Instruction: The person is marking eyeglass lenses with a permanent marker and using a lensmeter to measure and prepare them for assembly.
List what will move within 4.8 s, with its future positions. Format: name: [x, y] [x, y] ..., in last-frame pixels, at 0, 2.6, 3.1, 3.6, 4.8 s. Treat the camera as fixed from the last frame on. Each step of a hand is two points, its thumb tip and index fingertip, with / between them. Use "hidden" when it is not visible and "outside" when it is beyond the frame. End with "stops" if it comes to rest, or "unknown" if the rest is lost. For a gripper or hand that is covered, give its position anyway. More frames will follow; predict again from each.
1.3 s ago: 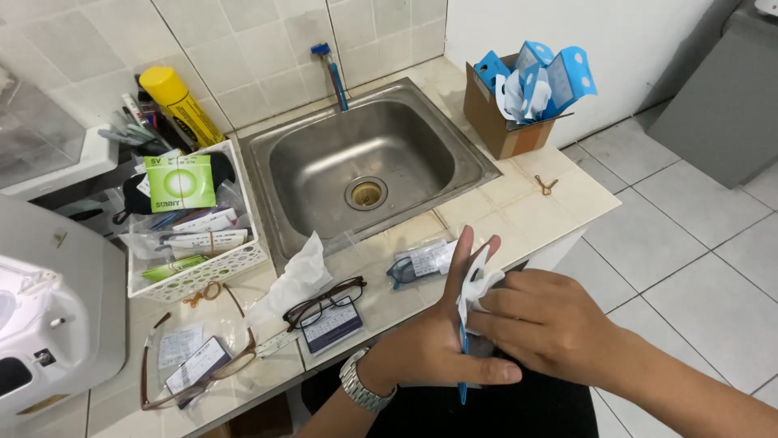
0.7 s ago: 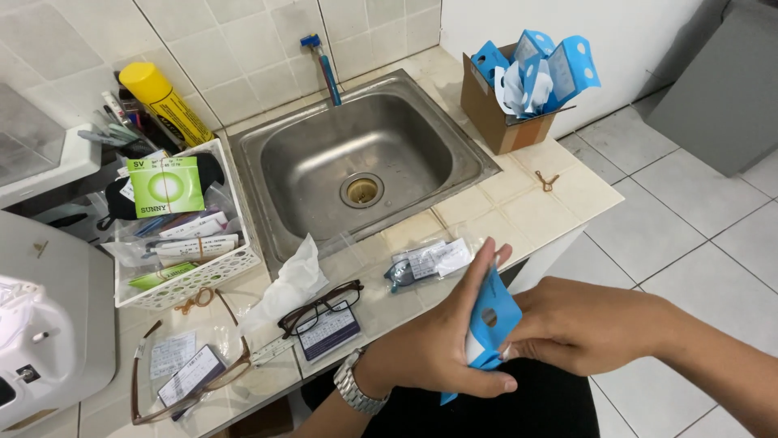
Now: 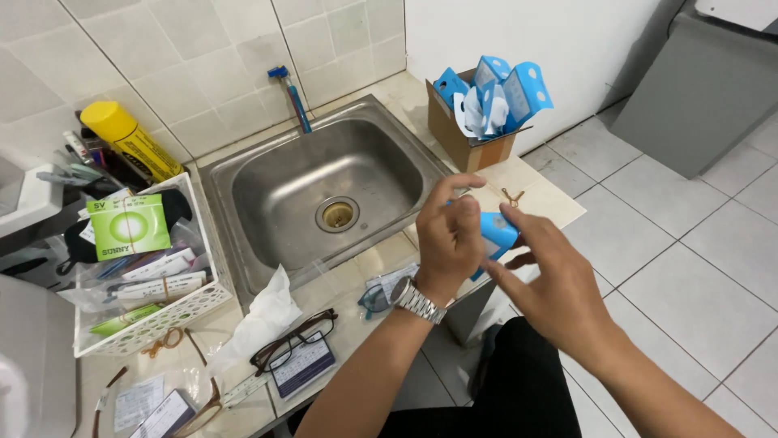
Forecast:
left hand: [469, 204]/[481, 224] outside outside outside outside
right hand: [486, 271]/[500, 205] [439, 184]/[437, 183] unknown

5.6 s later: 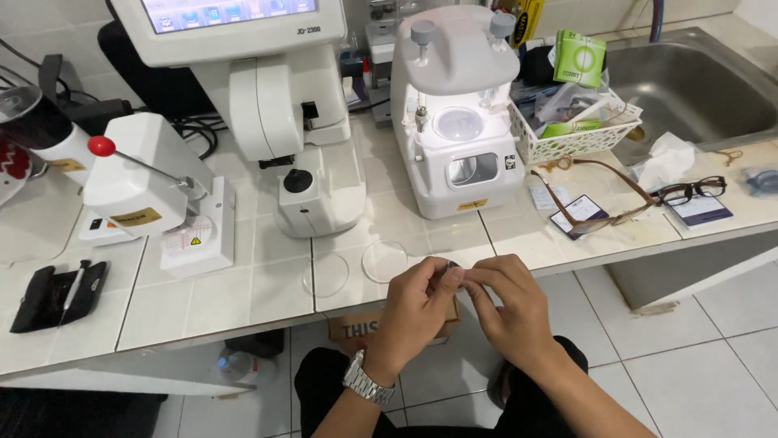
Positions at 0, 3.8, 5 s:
roll of red adhesive pads: [10, 168] outside outside
left hand: [459, 271]/[457, 282] outside [14, 175]/outside
right hand: [467, 280]/[463, 277] [406, 237]/[376, 231] [35, 177]/[43, 165]

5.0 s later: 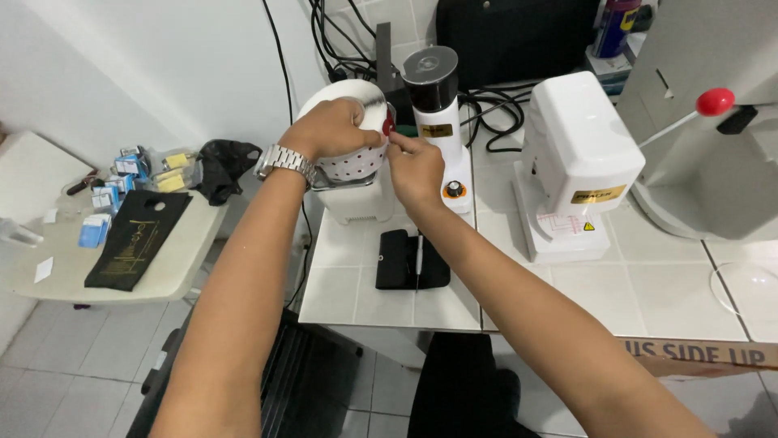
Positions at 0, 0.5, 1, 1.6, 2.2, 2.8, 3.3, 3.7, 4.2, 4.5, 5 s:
roll of red adhesive pads: [350, 131] [342, 131] [341, 132] [341, 131] [343, 131] [343, 132] [331, 132] stops
red and white adhesive pad: [389, 128] [383, 128] [383, 130] [382, 129] [386, 132] [385, 131] [441, 159] [582, 208] outside outside outside
left hand: [384, 142]/[354, 142] [380, 141]/[349, 141] [378, 144]/[352, 143] [378, 143]/[351, 144] [382, 144]/[353, 144] [381, 143]/[352, 145] [398, 122]/[388, 128] [596, 239]/[607, 248] outside outside outside
right hand: [394, 144]/[392, 133] [381, 133]/[386, 142] [379, 136]/[386, 145] [380, 136]/[383, 141] [384, 142]/[386, 142] [383, 142]/[383, 144] [456, 170]/[458, 176] [590, 259]/[603, 264] outside outside outside

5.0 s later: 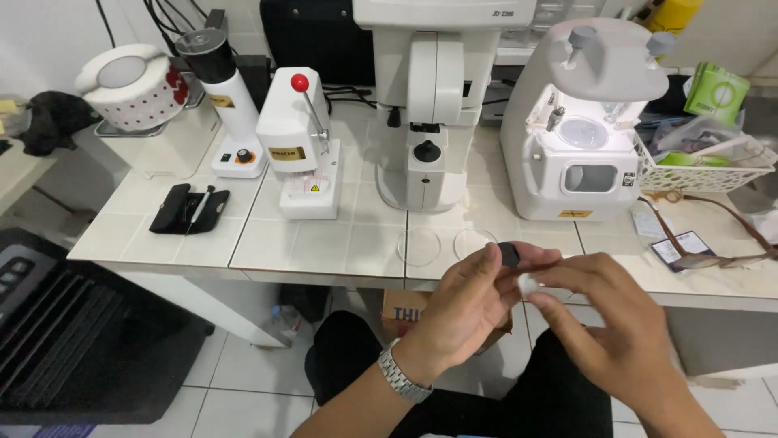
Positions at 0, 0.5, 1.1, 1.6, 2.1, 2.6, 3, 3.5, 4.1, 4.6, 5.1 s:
small black lens block: [508, 254] [571, 266] [619, 254] [530, 161] [535, 139] [535, 136] [535, 134] [532, 132] [550, 139] [572, 134] [592, 125]
red and white adhesive pad: [528, 285] [580, 267] [620, 254] [530, 159] hidden hidden hidden [532, 133] hidden hidden hidden
lens blocker swing arm with gray knob: [556, 118] [556, 118] [556, 118] [556, 118] [556, 118] [556, 118] [556, 118] [535, 115] [553, 124] [575, 122] [593, 119]
left hand: [493, 249]/[539, 254] [571, 267]/[594, 260] [619, 253]/[637, 264] [526, 154]/[538, 161] [528, 140]/[523, 145] [557, 96]/[541, 125] [545, 140]/[539, 145] [536, 140]/[534, 148] [481, 163]/[490, 165] [507, 132]/[505, 144] [504, 129]/[509, 127]
right hand: [532, 300]/[534, 277] [591, 276]/[589, 259] [625, 262]/[632, 247] [642, 283]/[628, 269] [681, 283]/[658, 277] [731, 258]/[712, 251] [720, 79]/[701, 82] [582, 23]/[580, 18] [551, 39]/[563, 35] [557, 47]/[556, 46] [563, 55]/[553, 44]

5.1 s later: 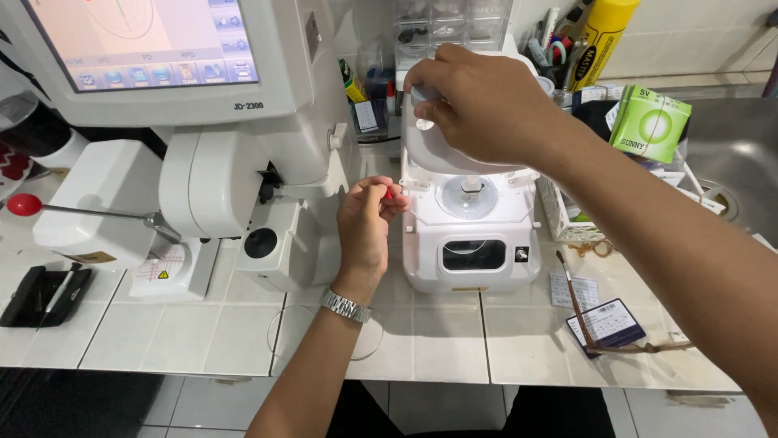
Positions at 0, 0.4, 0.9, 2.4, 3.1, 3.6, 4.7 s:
small black lens block: [472, 189] [472, 190] [471, 191] [422, 206] hidden hidden hidden
clear round lens: [469, 196] [469, 196] [469, 196] [418, 214] [405, 206] [391, 201] [395, 205]
lens blocker swing arm with gray knob: [472, 183] [472, 184] [471, 185] [405, 184] stops
left hand: [381, 188]/[389, 184] [376, 194]/[391, 186] [375, 207]/[385, 203] [424, 186]/[416, 203] [417, 184]/[412, 202] [405, 177]/[400, 194] [403, 181]/[401, 196]
right hand: [423, 106]/[414, 89] [421, 116]/[409, 93] [420, 121]/[408, 101] [442, 221]/[429, 229] [413, 197]/[399, 214] [405, 198]/[390, 217] [400, 205]/[396, 219]

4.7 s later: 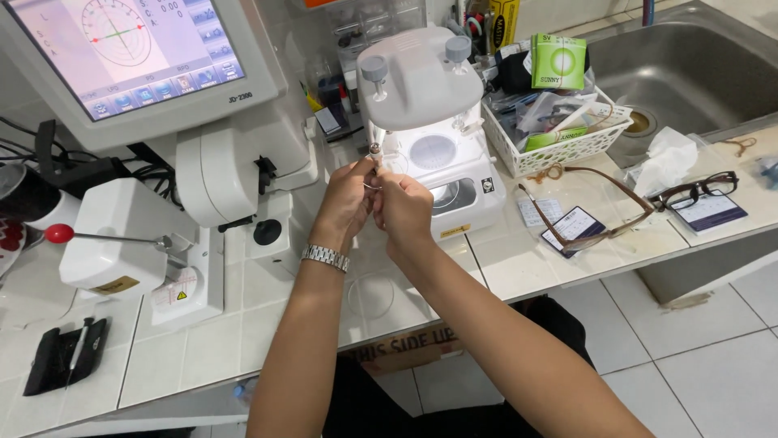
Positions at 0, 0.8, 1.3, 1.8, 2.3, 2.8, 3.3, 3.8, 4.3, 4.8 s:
small black lens block: hidden hidden [379, 172] [380, 172] [382, 172] [383, 175] [393, 224] [428, 265] [436, 284] [504, 295]
red and white adhesive pad: hidden hidden hidden hidden hidden hidden [393, 224] [428, 265] [436, 284] [504, 295]
clear round lens: [372, 180] [370, 180] [382, 180] [381, 177] [379, 172] [381, 174] [395, 227] [425, 261] [431, 278] [499, 298]
left hand: [373, 161]/[375, 174] [377, 156]/[374, 176] [379, 155]/[376, 169] [378, 161]/[375, 172] [377, 163]/[378, 170] [376, 168]/[376, 176] [385, 228]/[394, 218] [408, 277]/[421, 272] [444, 287]/[434, 290] [504, 300]/[502, 311]
right hand: [376, 177]/[376, 190] [372, 170]/[367, 191] [381, 162]/[400, 169] [384, 169]/[402, 172] [389, 169]/[403, 169] [392, 173]/[408, 178] [403, 234]/[401, 225] [442, 270]/[433, 242] [455, 291]/[445, 260] [518, 303]/[503, 279]

